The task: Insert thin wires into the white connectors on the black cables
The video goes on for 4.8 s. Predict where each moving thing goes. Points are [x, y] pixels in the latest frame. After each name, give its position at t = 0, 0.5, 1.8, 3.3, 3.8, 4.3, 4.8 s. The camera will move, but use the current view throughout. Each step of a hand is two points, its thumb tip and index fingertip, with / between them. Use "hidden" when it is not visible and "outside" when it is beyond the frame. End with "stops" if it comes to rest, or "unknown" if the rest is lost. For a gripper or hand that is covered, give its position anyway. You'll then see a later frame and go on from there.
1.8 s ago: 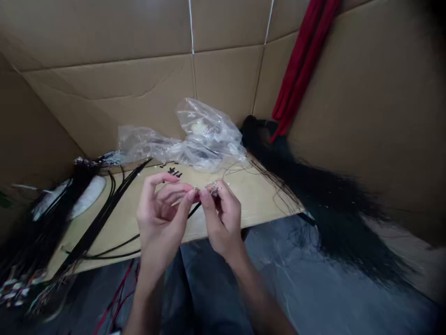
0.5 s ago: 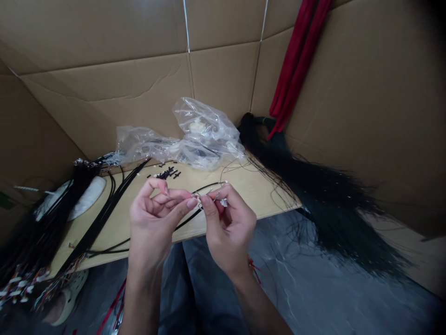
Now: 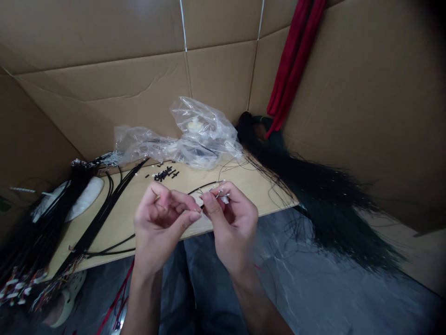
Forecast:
black cable with thin colored wires: [201, 207] [192, 207] [193, 210] [187, 214] [184, 196] [182, 194] [178, 201]
small white connector: [225, 199] [215, 199] [217, 202] [201, 242] hidden hidden hidden
left hand: [199, 207]/[170, 207] [189, 189]/[191, 188] [190, 203]/[191, 205] [191, 188]/[191, 188] [179, 179]/[179, 179] [178, 176]/[180, 177] [186, 178]/[188, 182]
right hand: [203, 190]/[209, 206] [195, 190]/[200, 200] [194, 195]/[199, 205] [190, 186]/[198, 195] [189, 176]/[192, 182] [193, 176]/[194, 181] [186, 188]/[188, 190]

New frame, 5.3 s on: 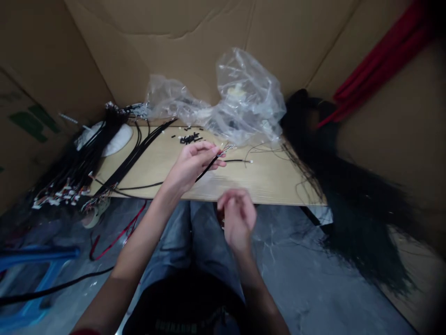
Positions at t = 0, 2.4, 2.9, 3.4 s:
black cable with thin colored wires: [206, 169] hidden [233, 168] [229, 170]
small white connector: [223, 224] [248, 181] [252, 167] [241, 160]
right hand: [222, 196]/[218, 192] [248, 182]/[245, 179] [249, 166]/[252, 161] [241, 160]/[242, 157]

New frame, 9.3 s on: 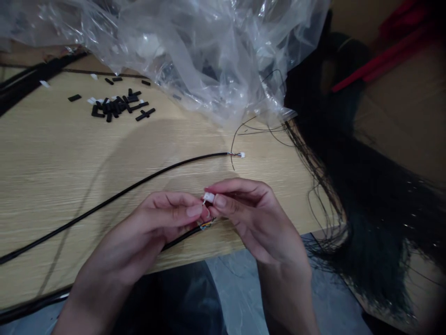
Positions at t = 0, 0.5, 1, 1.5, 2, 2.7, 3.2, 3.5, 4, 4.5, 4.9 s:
black cable with thin colored wires: [183, 237] [179, 244] [182, 249] [183, 245] [187, 244] [189, 244] [219, 218] [217, 210] [226, 237] hidden hidden
small white connector: [209, 197] [206, 203] [205, 209] [207, 205] [211, 210] [213, 211] [215, 206] [216, 202] [219, 195] hidden hidden
left hand: [210, 211]/[211, 208] [209, 210]/[211, 209] [212, 220]/[212, 220] [215, 214]/[212, 217] [217, 220]/[199, 193] [219, 216]/[199, 195] unknown
right hand: [209, 198]/[215, 186] [205, 201]/[216, 191] [205, 215]/[210, 204] [207, 210]/[207, 200] [209, 217]/[206, 203] [211, 219]/[209, 206] [217, 219]/[220, 191] [216, 222]/[229, 188] [241, 213]/[262, 186] unknown

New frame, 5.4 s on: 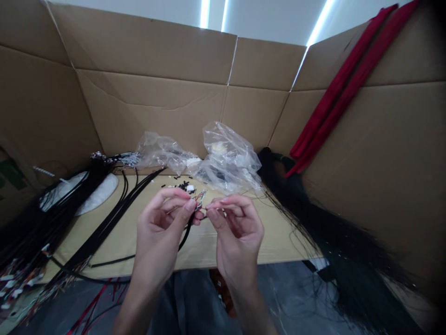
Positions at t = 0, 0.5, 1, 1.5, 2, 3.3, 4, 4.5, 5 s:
black cable with thin colored wires: [187, 233] [191, 245] [202, 232] [209, 226] [192, 247] [199, 251] [212, 227] [204, 259] [209, 265]
small white connector: [190, 189] [202, 193] [204, 198] [200, 197] [202, 197] [209, 200] [208, 199] [218, 207] [221, 212]
left hand: [197, 200]/[189, 199] [208, 213]/[204, 207] [210, 215]/[211, 211] [212, 217]/[213, 211] [211, 222]/[215, 213] [221, 216]/[201, 214] [217, 212]/[195, 208] [228, 222]/[203, 210] [231, 228]/[213, 210]
right hand: [207, 208]/[221, 203] [214, 199]/[221, 189] [222, 212]/[232, 198] [216, 215]/[234, 206] [220, 212]/[234, 205] [228, 213]/[248, 206] [229, 221]/[239, 210] [224, 226]/[227, 208] [217, 248]/[236, 216]

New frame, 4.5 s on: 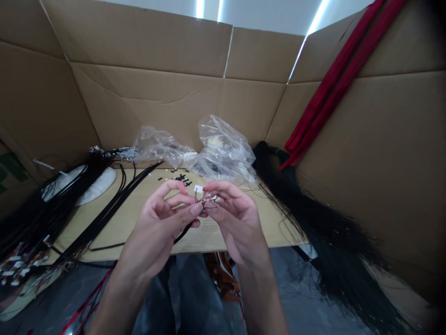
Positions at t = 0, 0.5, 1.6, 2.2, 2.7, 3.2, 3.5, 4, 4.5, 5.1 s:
black cable with thin colored wires: [184, 232] [187, 236] [195, 225] [205, 219] [186, 216] [192, 228] [191, 236] [173, 248] [174, 246] [176, 241]
small white connector: [199, 189] [200, 193] [210, 192] [208, 192] [202, 189] [195, 202] [199, 207] [196, 204] stops
left hand: [207, 202]/[187, 194] [208, 206]/[196, 193] [219, 217]/[212, 202] [208, 212]/[217, 213] [196, 204]/[183, 195] [194, 214]/[177, 196] [194, 220]/[178, 199] [185, 215]/[174, 191] [185, 213]/[170, 195] [187, 213]/[167, 198]
right hand: [202, 204]/[206, 190] [195, 223]/[212, 195] [214, 201]/[224, 198] [214, 204]/[226, 198] [207, 194]/[206, 179] [197, 200]/[198, 194] [200, 204]/[201, 191] [197, 205]/[202, 191] [200, 200]/[198, 189] [197, 200]/[196, 190]

